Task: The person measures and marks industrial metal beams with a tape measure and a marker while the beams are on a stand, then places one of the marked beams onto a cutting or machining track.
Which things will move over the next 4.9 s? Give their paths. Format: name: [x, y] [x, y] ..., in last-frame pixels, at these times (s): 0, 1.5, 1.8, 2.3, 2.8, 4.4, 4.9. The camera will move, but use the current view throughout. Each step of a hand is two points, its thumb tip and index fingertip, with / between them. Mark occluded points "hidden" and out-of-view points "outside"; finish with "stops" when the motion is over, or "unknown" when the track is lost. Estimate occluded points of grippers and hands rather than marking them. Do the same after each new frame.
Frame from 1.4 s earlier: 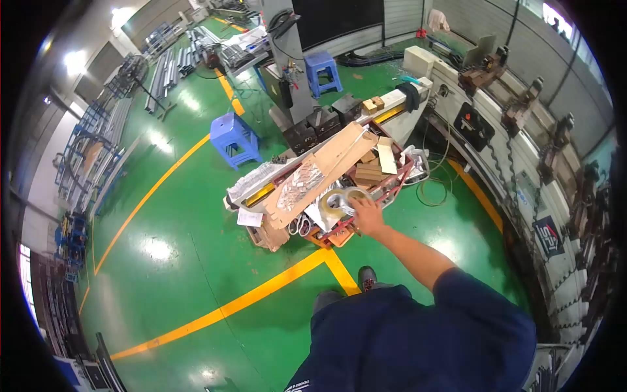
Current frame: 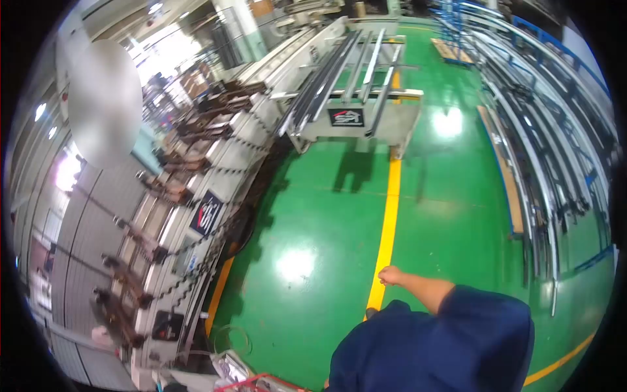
taped dark beam bundle with white labelled face: [373, 59] [373, 59] [373, 59] [371, 65] [369, 69] [363, 109] [354, 135]
long dark metal beam with narrow white strip: [383, 94] [383, 94] [386, 64] [390, 71] [386, 73] [340, 67] [340, 67]
left hand: [333, 368]/[329, 370] [326, 150]/[325, 155] [333, 125]/[328, 127] [366, 90]/[358, 88] [364, 96]/[357, 97] [356, 120]/[346, 124] [329, 153]/[320, 161]
right hand: [379, 277]/[379, 280] [374, 124]/[385, 133] [368, 117]/[381, 122] [383, 121]/[395, 125] [384, 121]/[395, 120] [348, 150]/[351, 154] [359, 104]/[352, 110]

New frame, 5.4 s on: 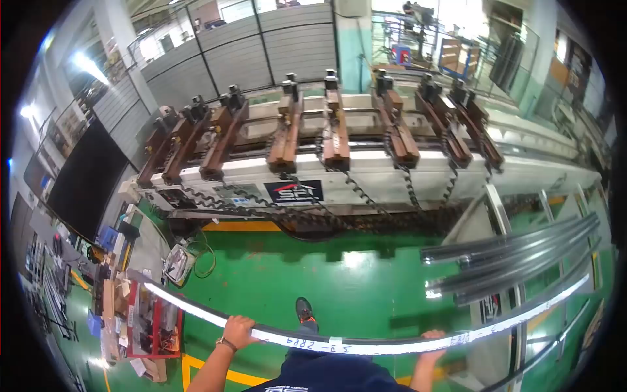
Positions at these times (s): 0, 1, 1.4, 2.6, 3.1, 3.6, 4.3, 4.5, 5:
taped dark beam bundle with white labelled face: [358, 346] [272, 166] [266, 129] [296, 70] [300, 75] [293, 83] [296, 98] [293, 97] [284, 99]
left hand: [264, 340]/[255, 327] [196, 158]/[191, 145] [203, 122]/[193, 116] [230, 85]/[233, 71] [238, 83]/[242, 74] [238, 88]/[243, 79] [265, 85]/[266, 77] [264, 82]/[265, 77] [255, 86]/[256, 78]
right hand: [448, 335]/[443, 335] [356, 140]/[354, 141] [342, 107]/[339, 107] [331, 65]/[328, 62] [332, 75]/[329, 72] [328, 74]/[325, 73] [324, 76]/[323, 77] [320, 75]/[319, 76] [323, 82]/[320, 82]

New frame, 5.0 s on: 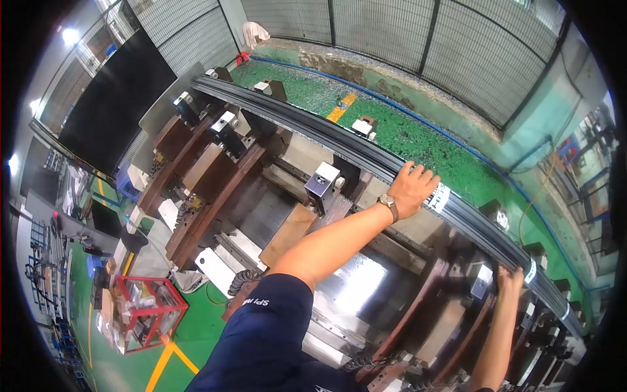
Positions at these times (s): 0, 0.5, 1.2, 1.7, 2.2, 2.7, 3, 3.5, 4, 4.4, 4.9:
taped dark beam bundle with white labelled face: [446, 203] [442, 200] [455, 211] [479, 222] [486, 230] stops
right hand: [519, 266]/[516, 255] [518, 263]/[512, 253] [504, 299]/[499, 291] outside [367, 388]/[363, 381] outside/[365, 381] outside/[368, 386] outside/[365, 381] outside/[367, 384] outside/[365, 382] outside/[362, 380]

